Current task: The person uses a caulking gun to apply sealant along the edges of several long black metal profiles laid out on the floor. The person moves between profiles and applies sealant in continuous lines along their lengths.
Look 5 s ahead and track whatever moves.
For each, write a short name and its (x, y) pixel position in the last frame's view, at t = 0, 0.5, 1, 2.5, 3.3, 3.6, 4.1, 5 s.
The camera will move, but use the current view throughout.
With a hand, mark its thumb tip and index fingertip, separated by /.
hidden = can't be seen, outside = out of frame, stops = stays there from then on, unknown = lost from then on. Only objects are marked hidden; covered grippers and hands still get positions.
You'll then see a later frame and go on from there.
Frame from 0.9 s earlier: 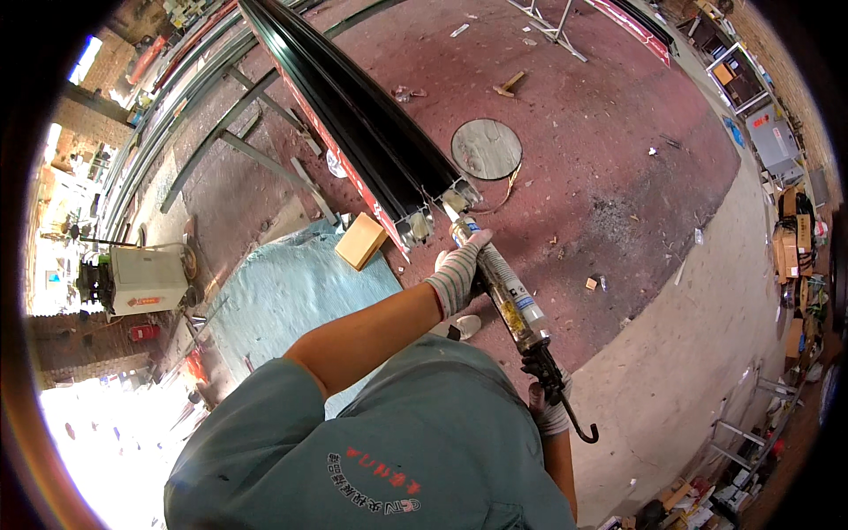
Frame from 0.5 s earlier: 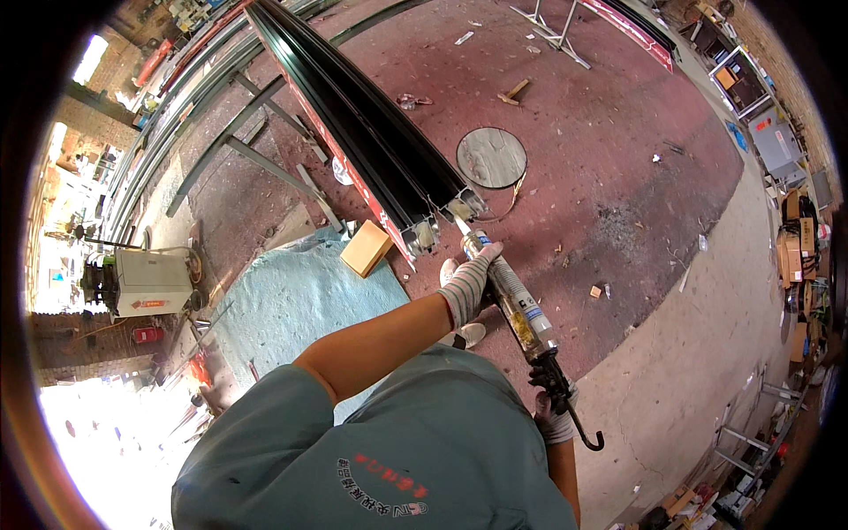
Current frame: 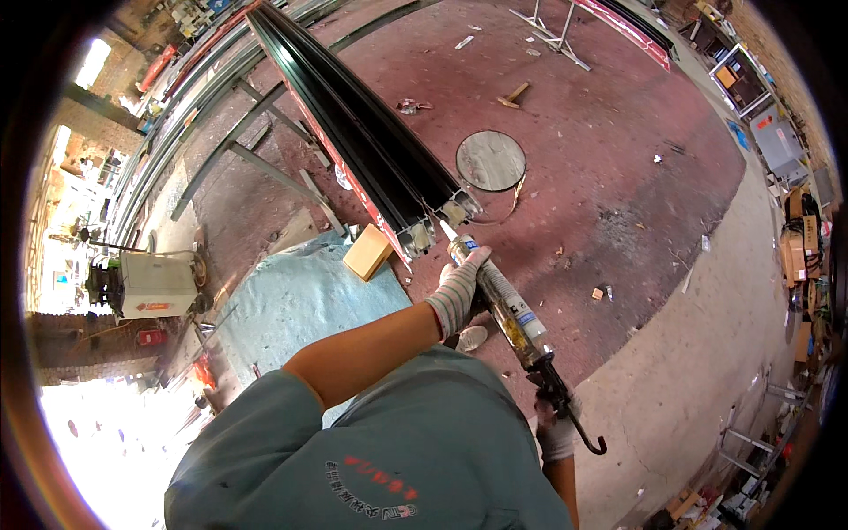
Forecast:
caulking gun with sealant cartridge: (521, 326) (477, 350) (243, 305) (133, 209) (155, 108) (167, 82) (184, 46) outside
left hand: (483, 249)/(485, 268) (425, 255)/(445, 280) (197, 288)/(227, 284) (176, 314)/(181, 318) (154, 194)/(158, 198) (161, 145)/(163, 149) (186, 58)/(190, 60) outside
right hand: (539, 398)/(545, 376) (517, 445)/(532, 404) (290, 339)/(312, 329) (132, 202)/(139, 206) (153, 114)/(156, 115) (163, 89)/(167, 87) (179, 53)/(184, 51) outside

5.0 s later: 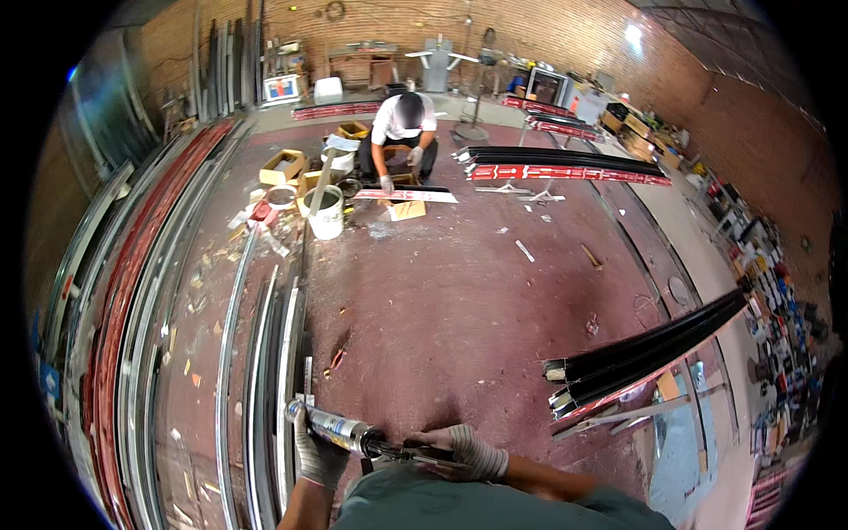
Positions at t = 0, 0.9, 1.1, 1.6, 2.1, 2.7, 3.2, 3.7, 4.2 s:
caulking gun with sealant cartridge: (355, 436) (476, 272) (509, 301) (516, 403) (518, 426) (539, 418) (538, 421) (531, 415) (526, 431)
left hand: (298, 410)/(327, 411) (466, 230)/(470, 254) (518, 256)/(515, 275) (551, 358)/(538, 374) (548, 388)/(533, 398) (555, 383)/(546, 391) (556, 383)/(546, 393) (551, 385)/(541, 393) (553, 401)/(543, 409)
right hand: (425, 466)/(408, 437) (483, 315)/(487, 317) (484, 343)/(485, 349) (467, 428)/(466, 442) (472, 466)/(465, 463) (519, 453)/(491, 448) (512, 454)/(500, 456) (505, 447)/(490, 453) (485, 458)/(468, 454)

